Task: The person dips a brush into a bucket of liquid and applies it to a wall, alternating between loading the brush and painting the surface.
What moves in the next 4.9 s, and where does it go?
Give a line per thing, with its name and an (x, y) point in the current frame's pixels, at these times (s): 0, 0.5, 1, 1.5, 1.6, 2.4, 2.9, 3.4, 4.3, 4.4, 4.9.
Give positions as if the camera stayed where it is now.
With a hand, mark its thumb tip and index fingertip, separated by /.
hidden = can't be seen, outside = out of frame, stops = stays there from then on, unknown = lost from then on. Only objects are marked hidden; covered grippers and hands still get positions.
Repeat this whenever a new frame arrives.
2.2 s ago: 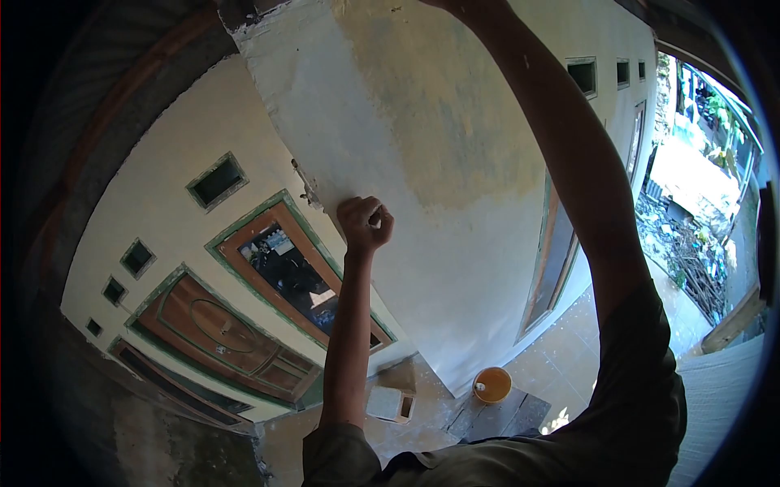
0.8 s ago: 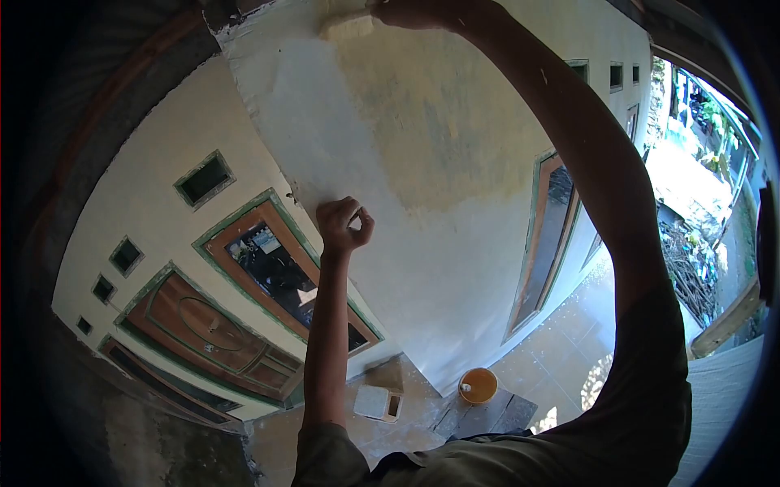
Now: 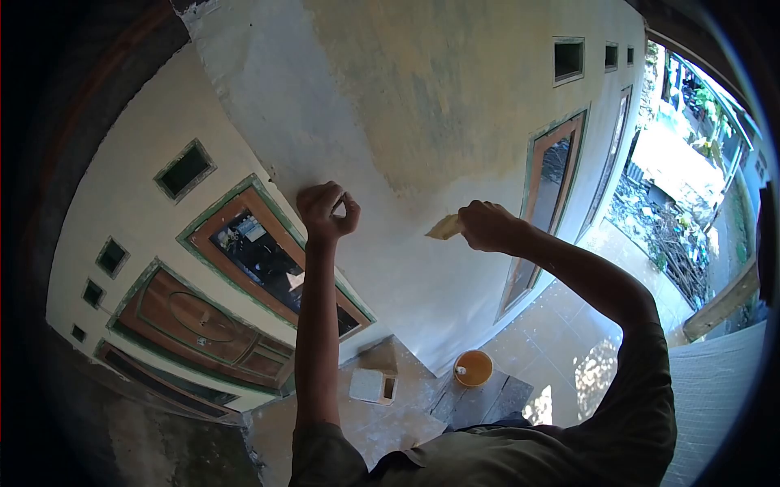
wide paintbrush: (448, 225) (371, 24) (384, 54) (428, 134) (408, 84) outside (453, 193) (431, 56) (462, 188) (445, 152) outside
right hand: (471, 228)/(466, 222) (395, 10)/(396, 3) (413, 86)/(408, 72) (452, 123)/(449, 117) (436, 73)/(432, 65) outside (474, 192)/(464, 183) (459, 56)/(459, 49) (486, 204)/(493, 201) (477, 174)/(480, 162) (385, 22)/(381, 3)

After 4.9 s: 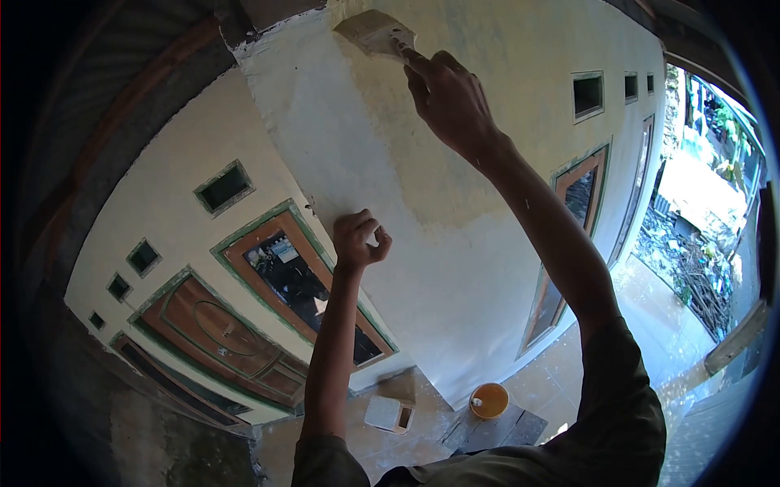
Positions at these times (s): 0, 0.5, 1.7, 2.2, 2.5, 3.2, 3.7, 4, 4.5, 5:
wide paintbrush: (386, 38) (340, 38) (292, 55) (329, 37) (320, 42) (277, 61) (336, 58) (388, 166) (391, 146) (393, 106)
right hand: (413, 75)/(409, 56) (353, 69)/(353, 60) (309, 93)/(308, 89) (351, 69)/(352, 69) (323, 82)/(323, 75) (299, 97)/(293, 87) (359, 91)/(359, 89) (415, 199)/(406, 182) (417, 137)/(413, 126) (427, 138)/(415, 124)

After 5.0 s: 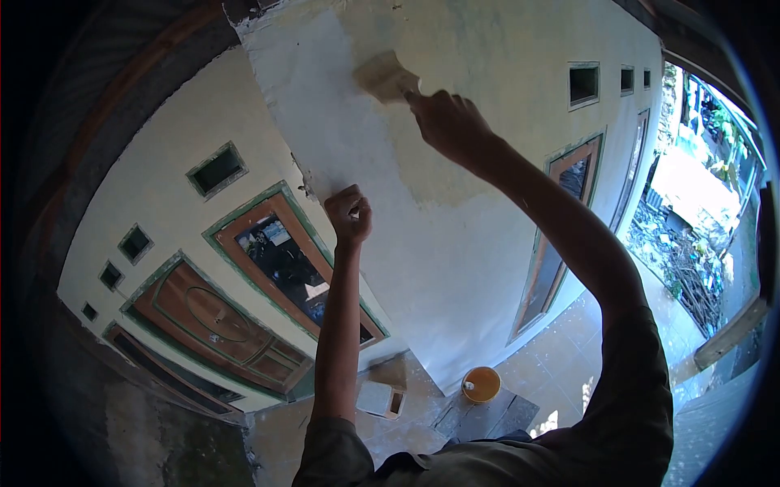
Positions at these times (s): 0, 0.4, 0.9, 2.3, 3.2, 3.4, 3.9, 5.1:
wide paintbrush: (394, 83) (439, 187) (371, 9) outside (496, 324) (501, 369) (493, 385) (488, 387)
left hand: (363, 199)/(354, 211) (370, 197)/(360, 211) (369, 199)/(360, 211) (370, 201)/(358, 213) (414, 309)/(406, 308) (451, 373)/(442, 363) (476, 413)/(464, 407) (482, 407)/(468, 398)
right hand: (426, 114)/(415, 101) (463, 188)/(457, 181) (402, 6)/outside outside (503, 333)/(505, 330) (507, 376)/(512, 378) (496, 394)/(498, 390) (488, 389)/(491, 390)

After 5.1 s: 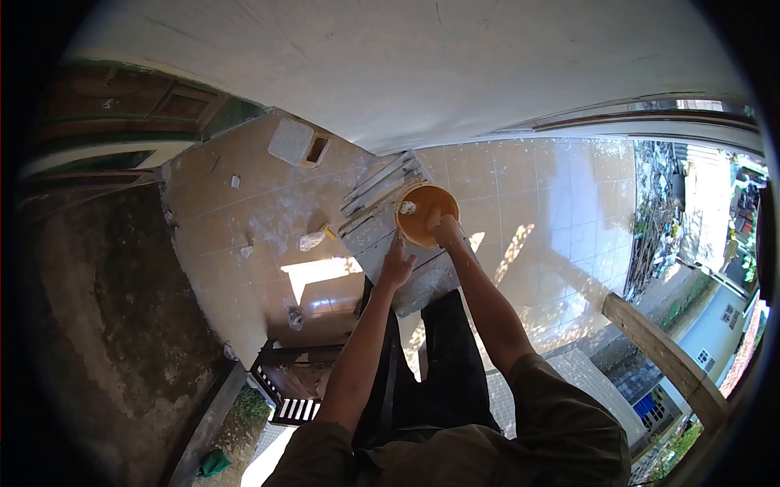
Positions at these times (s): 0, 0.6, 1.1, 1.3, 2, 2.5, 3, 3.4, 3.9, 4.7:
wide paintbrush: (435, 219) (448, 242) (446, 243) (445, 245) (445, 247) (447, 246) (449, 246) (446, 248) (446, 249) (597, 197)
right hand: (434, 225)/(438, 225) (454, 273)/(458, 260) (452, 276)/(458, 265) (451, 278)/(457, 266) (452, 279)/(457, 268) (452, 279)/(457, 268) (451, 279)/(456, 268) (452, 280)/(457, 269) (451, 281)/(457, 269) (599, 269)/(600, 255)

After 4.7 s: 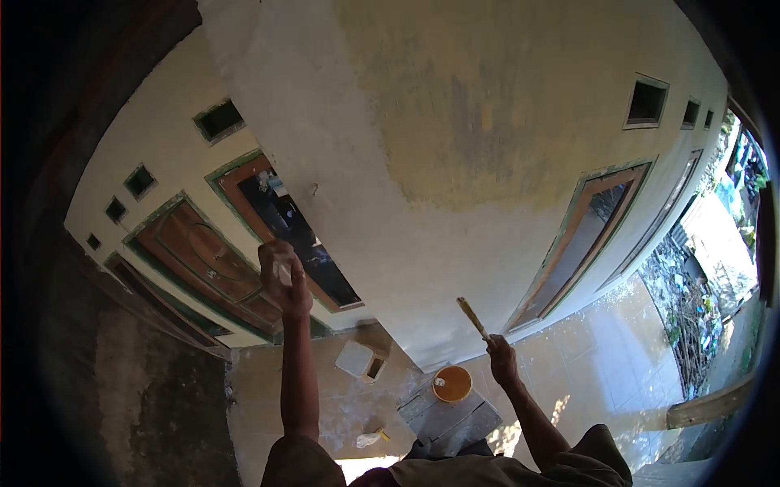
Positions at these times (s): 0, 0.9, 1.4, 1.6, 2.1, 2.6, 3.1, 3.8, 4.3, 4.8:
wide paintbrush: (474, 320) outside outside outside outside outside (373, 16) (382, 76) outside outside
left hand: (297, 259)/(294, 264) (350, 192)/(332, 204) (350, 190)/(332, 204) (349, 187)/(332, 203) (348, 184)/(331, 202) (349, 182)/(332, 199) (349, 181)/(336, 198) (342, 183)/(327, 202) stops
right hand: (489, 343)/(489, 339) outside outside outside outside outside unknown

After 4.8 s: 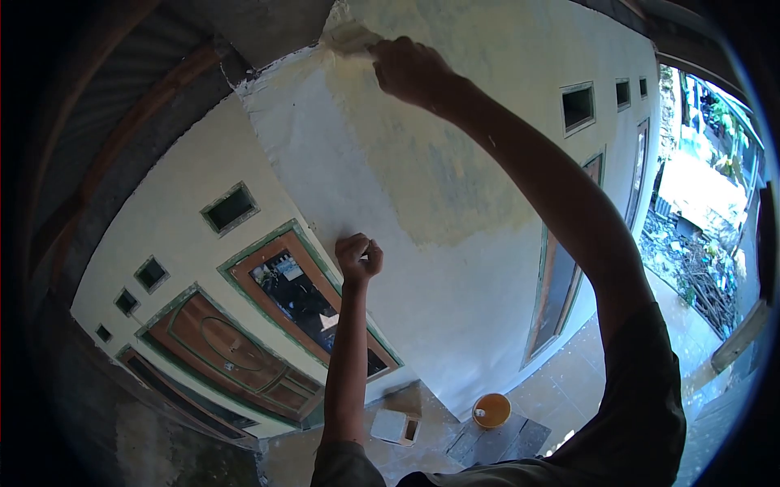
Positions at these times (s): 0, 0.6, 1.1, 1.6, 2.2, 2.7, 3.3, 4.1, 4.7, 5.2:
wide paintbrush: (358, 43) (412, 172) (373, 16) (366, 41) (350, 12) (361, 45) (443, 265) (448, 270) (451, 273) (395, 113)
right hand: (378, 65)/(381, 59) (436, 162)/(431, 156) (411, 27)/(397, 9) (401, 45)/(390, 33) (387, 23)/(383, 17) (385, 70)/(376, 56) (460, 273)/(459, 267) (370, 9)/(372, 6) (472, 281)/(469, 277) (417, 95)/(418, 96)

